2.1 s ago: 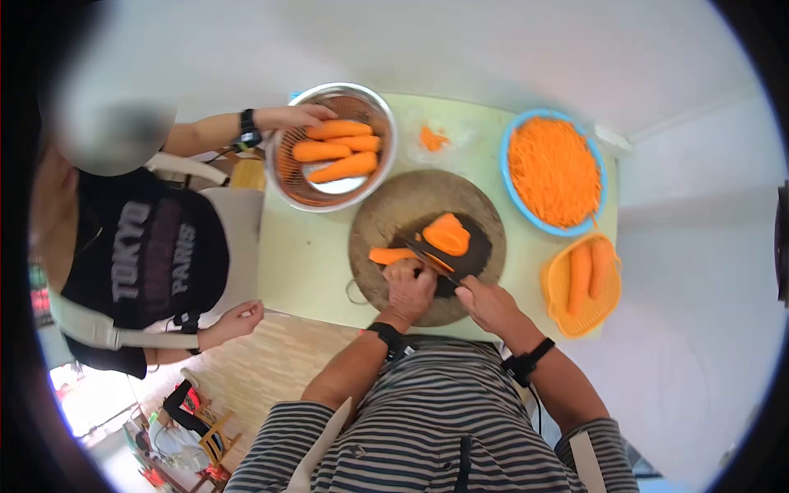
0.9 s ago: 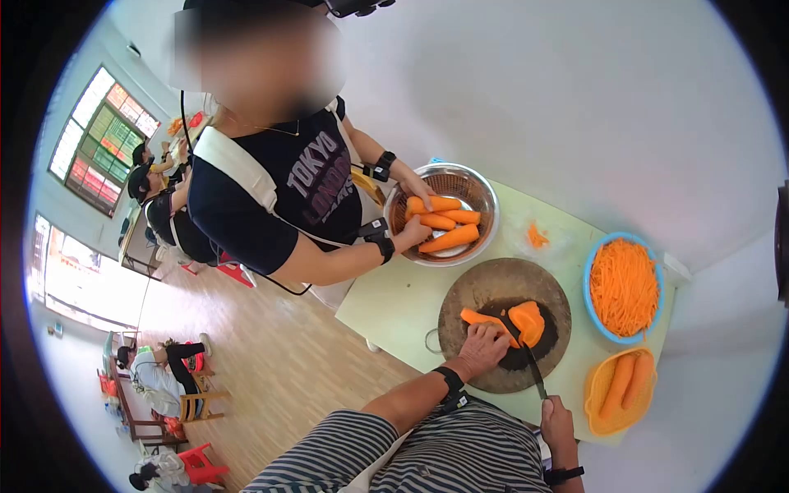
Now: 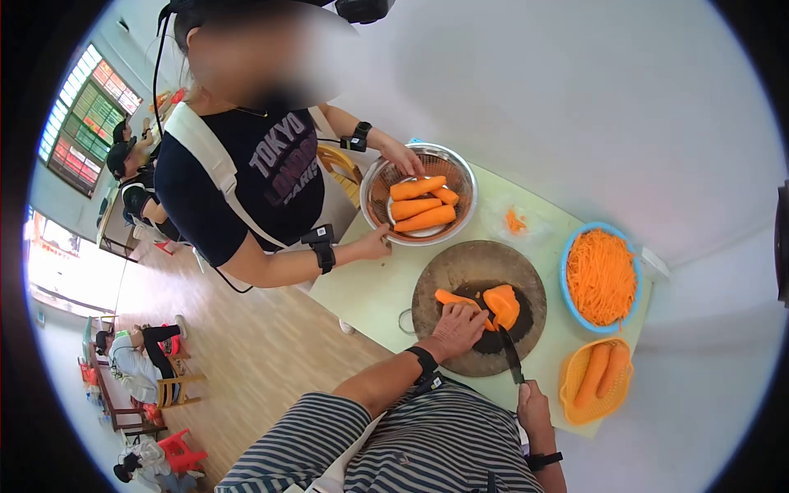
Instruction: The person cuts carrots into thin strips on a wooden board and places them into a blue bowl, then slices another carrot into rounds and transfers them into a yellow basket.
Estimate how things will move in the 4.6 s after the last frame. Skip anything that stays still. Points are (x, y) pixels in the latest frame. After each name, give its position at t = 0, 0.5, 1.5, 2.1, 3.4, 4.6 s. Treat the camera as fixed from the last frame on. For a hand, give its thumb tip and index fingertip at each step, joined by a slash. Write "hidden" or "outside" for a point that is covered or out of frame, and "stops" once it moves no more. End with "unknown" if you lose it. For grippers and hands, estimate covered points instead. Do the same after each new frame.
peeled carrot with a slanted cut end: (462, 304) (461, 304) (464, 305) (458, 310) (458, 323) (458, 324)
left hand: (481, 330)/(487, 313) (476, 329)/(486, 314) (476, 322)/(490, 304) (469, 328)/(479, 315) (472, 332)/(481, 324) (458, 331)/(470, 317)

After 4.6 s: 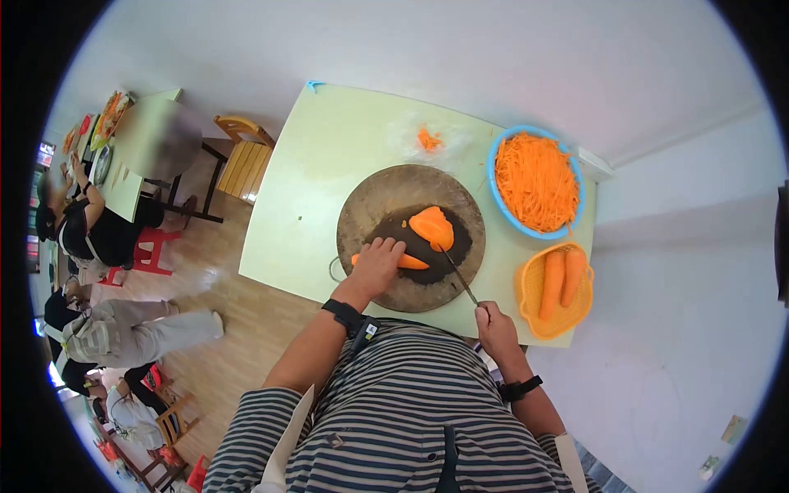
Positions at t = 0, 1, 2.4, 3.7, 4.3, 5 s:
dark kitchen cleaver: (457, 274) (451, 278) (419, 278) (415, 267) (414, 266) (414, 251)
right hand: (477, 309)/(478, 308) (473, 313)/(476, 313) (442, 310)/(452, 310) (440, 295)/(456, 303) (435, 295)/(449, 304) (435, 281)/(448, 288)

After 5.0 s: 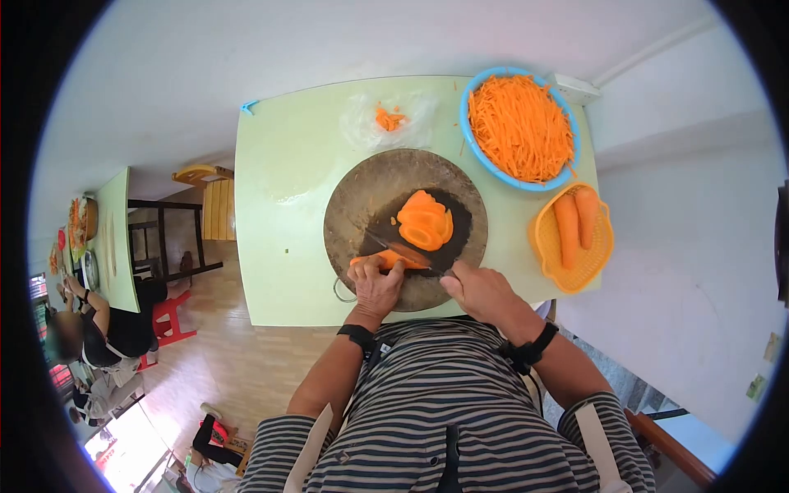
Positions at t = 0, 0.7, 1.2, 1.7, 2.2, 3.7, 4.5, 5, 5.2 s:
dark kitchen cleaver: (412, 254) (426, 278) (422, 276) (407, 263) (422, 260) (404, 248) (414, 276) (400, 253) (416, 260)
right hand: (444, 280)/(460, 279) (460, 305)/(479, 305) (455, 301)/(476, 302) (437, 289)/(454, 290) (449, 286)/(465, 286) (442, 275)/(458, 277) (445, 303)/(465, 303) (436, 273)/(451, 275) (445, 287)/(462, 287)

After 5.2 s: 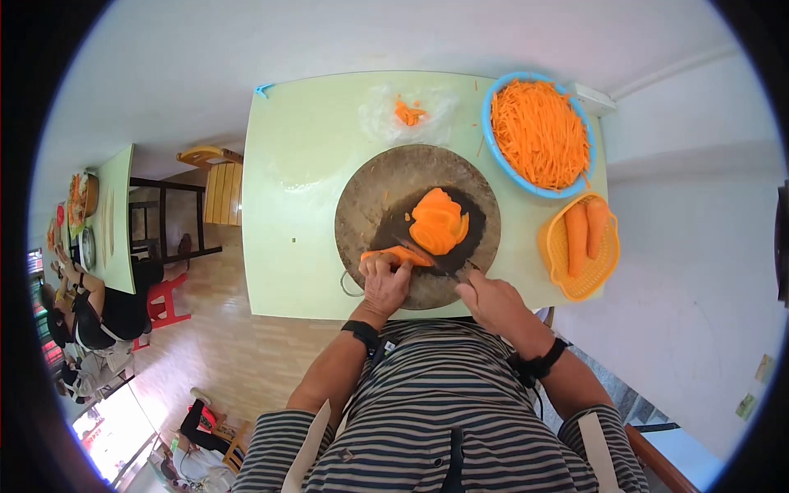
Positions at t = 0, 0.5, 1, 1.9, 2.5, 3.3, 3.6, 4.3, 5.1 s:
dark kitchen cleaver: (430, 259) (426, 276) (409, 259) (424, 276) (418, 271) (408, 257) (403, 247) (431, 281) (424, 274)
right hand: (459, 287)/(474, 289) (459, 306)/(477, 305) (440, 286)/(457, 287) (457, 305)/(475, 305) (450, 299)/(470, 300) (438, 282)/(453, 280) (445, 279)/(459, 280) (466, 309)/(482, 307) (458, 299)/(476, 300)

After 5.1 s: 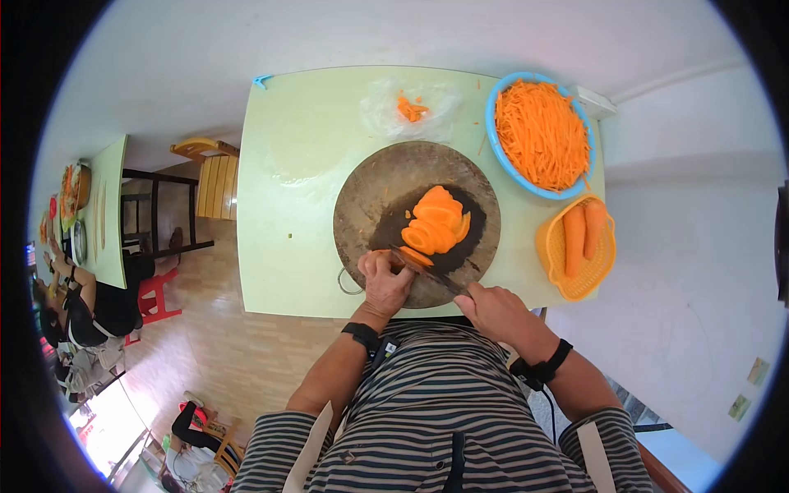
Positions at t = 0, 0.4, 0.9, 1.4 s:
dark kitchen cleaver: (425, 272) (411, 256) (427, 275) (426, 273)
right hand: (460, 298)/(476, 300) (446, 282)/(461, 283) (460, 303)/(476, 301) (459, 302)/(477, 302)

